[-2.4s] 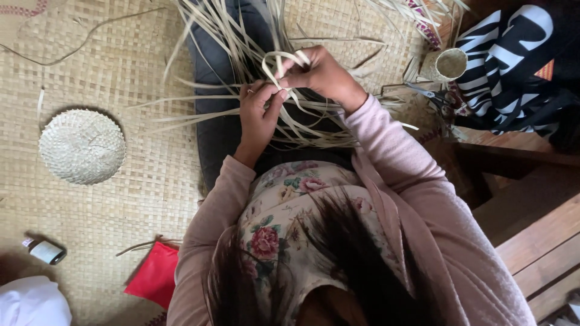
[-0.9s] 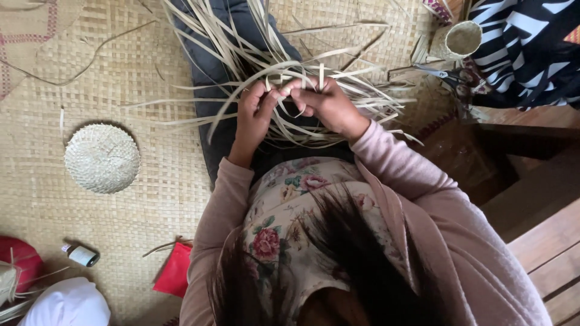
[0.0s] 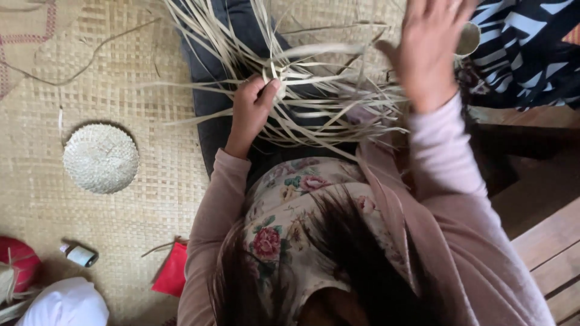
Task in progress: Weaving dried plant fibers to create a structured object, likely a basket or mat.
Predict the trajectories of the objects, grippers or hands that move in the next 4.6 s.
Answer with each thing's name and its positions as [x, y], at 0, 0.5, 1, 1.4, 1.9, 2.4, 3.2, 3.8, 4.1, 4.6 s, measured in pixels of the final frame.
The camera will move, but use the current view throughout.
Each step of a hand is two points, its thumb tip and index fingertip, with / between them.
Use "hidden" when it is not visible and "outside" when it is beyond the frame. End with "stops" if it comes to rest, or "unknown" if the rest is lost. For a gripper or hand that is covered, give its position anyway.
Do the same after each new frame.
partly woven bundle of dried fiber strips: [277, 80] [285, 80] [282, 79] [277, 84] [277, 85] [264, 89] [272, 89] [272, 89] [278, 91] [277, 96]
left hand: [278, 85]/[281, 81] [289, 72]/[284, 91] [292, 78]/[279, 99] [263, 99]/[257, 86] [143, 151]/[121, 140] [263, 84]/[256, 95] [273, 97]/[273, 107] [269, 93]/[272, 99] [272, 95]/[272, 103] [283, 98]/[275, 106]

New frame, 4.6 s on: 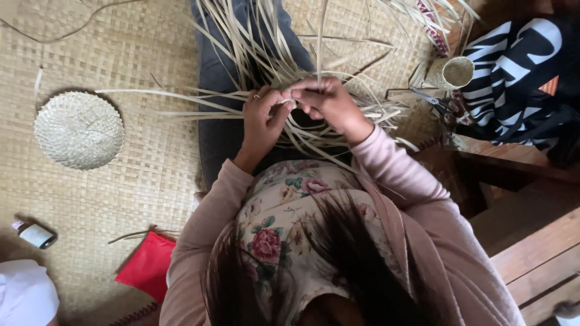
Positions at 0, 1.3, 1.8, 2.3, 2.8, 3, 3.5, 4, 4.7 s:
partly woven bundle of dried fiber strips: [288, 100] [286, 90] [281, 82] [277, 93] [272, 80] [264, 80] [273, 86] [283, 90] [290, 91]
left hand: [294, 103]/[284, 109] [291, 98]/[282, 99] [283, 77]/[278, 81] outside/[260, 10] outside [264, 84]/[254, 70] [260, 94]/[260, 81] [275, 92]/[273, 93] [283, 96]/[285, 91]
right hand: [298, 91]/[288, 86] [430, 19]/outside [289, 97]/[283, 85] [277, 102]/[282, 87] [280, 97]/[265, 66] [284, 102]/[268, 68] [293, 81]/[268, 48] [294, 94]/[297, 80] [275, 70]/[284, 73]

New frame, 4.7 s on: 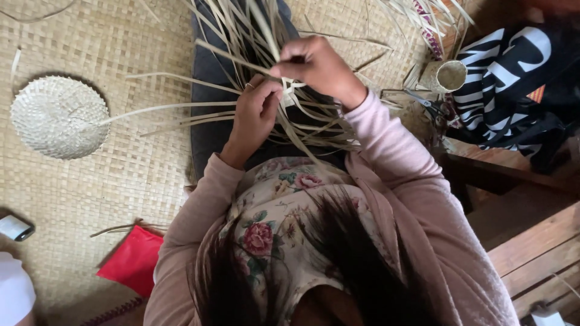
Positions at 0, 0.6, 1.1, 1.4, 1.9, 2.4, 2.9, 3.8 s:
right hand: [273, 71]/[282, 75] [281, 121]/[287, 123] [288, 114]/[291, 103] [301, 96]/[294, 93] [358, 52]/[343, 49] [293, 102]/[293, 91] [447, 59]/[405, 49] [370, 93]/[367, 96]

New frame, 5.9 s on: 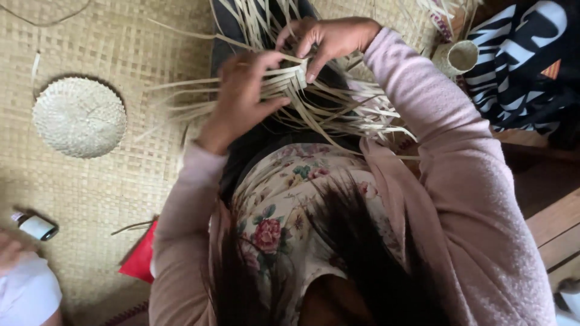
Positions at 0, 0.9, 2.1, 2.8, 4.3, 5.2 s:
partly woven bundle of dried fiber strips: [294, 76] [293, 77] [304, 81] [310, 74] [296, 34] [291, 40]
left hand: [286, 97]/[276, 55] [283, 86]/[277, 80] [280, 97]/[271, 94] [274, 101]/[268, 85] [262, 21]/[256, 26] [252, 31]/[261, 19]
right hand: [308, 83]/[311, 73] [299, 89]/[294, 82] [323, 87]/[313, 82] [330, 84]/[310, 68] [345, 113]/[334, 90] [302, 79]/outside

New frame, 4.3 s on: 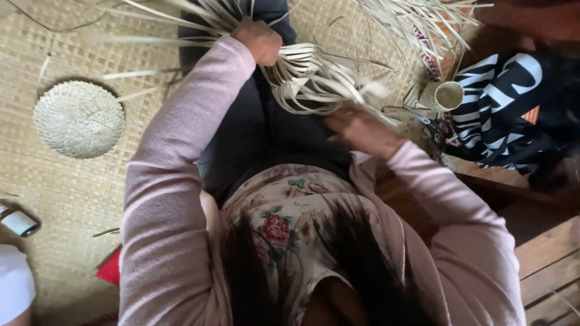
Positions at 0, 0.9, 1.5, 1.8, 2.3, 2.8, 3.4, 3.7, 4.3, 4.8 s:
partly woven bundle of dried fiber strips: [295, 69] [290, 73] [277, 82] [272, 86] [311, 24] [253, 80] [253, 73] [253, 81] [261, 74] [254, 70]
left hand: [265, 53]/[258, 56] [255, 60]/[264, 52] [230, 108]/[253, 46] [236, 61]/[235, 63] unknown
right hand: [332, 143]/[324, 122] [296, 108]/[304, 25] [314, 145]/[310, 70] [304, 140]/[312, 114] [362, 97]/[360, 72] [319, 133]/[309, 113] [309, 158]/[302, 112] [317, 114]/[321, 77] [296, 79]/[288, 69] [273, 59]/[271, 52]

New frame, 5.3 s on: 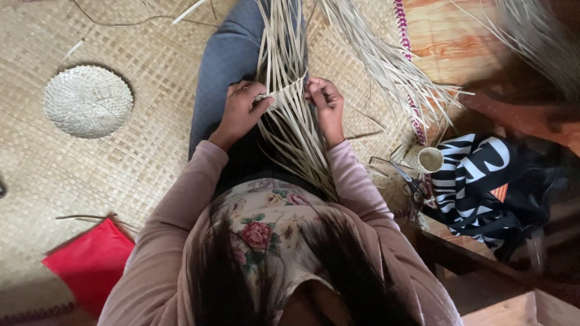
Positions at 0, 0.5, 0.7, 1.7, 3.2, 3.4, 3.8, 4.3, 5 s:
partly woven bundle of dried fiber strips: [286, 89] [285, 88] [284, 87] [280, 93] [305, 94] [305, 95] [301, 93] [288, 94] [291, 95]
left hand: [271, 101]/[264, 95] [271, 101]/[264, 95] [271, 100]/[264, 93] [278, 99]/[270, 86] [298, 102]/[301, 89] [296, 103]/[301, 87] [298, 101]/[300, 76] [290, 117]/[299, 111] [273, 105]/[276, 92]
right hand: [313, 85]/[310, 81] [321, 78]/[317, 82] [365, 74]/[365, 70] [323, 101]/[323, 103] [332, 98]/[330, 92] [328, 97]/[321, 103] [314, 102]/[313, 97] [307, 101]/[309, 99] [312, 100]/[312, 99]

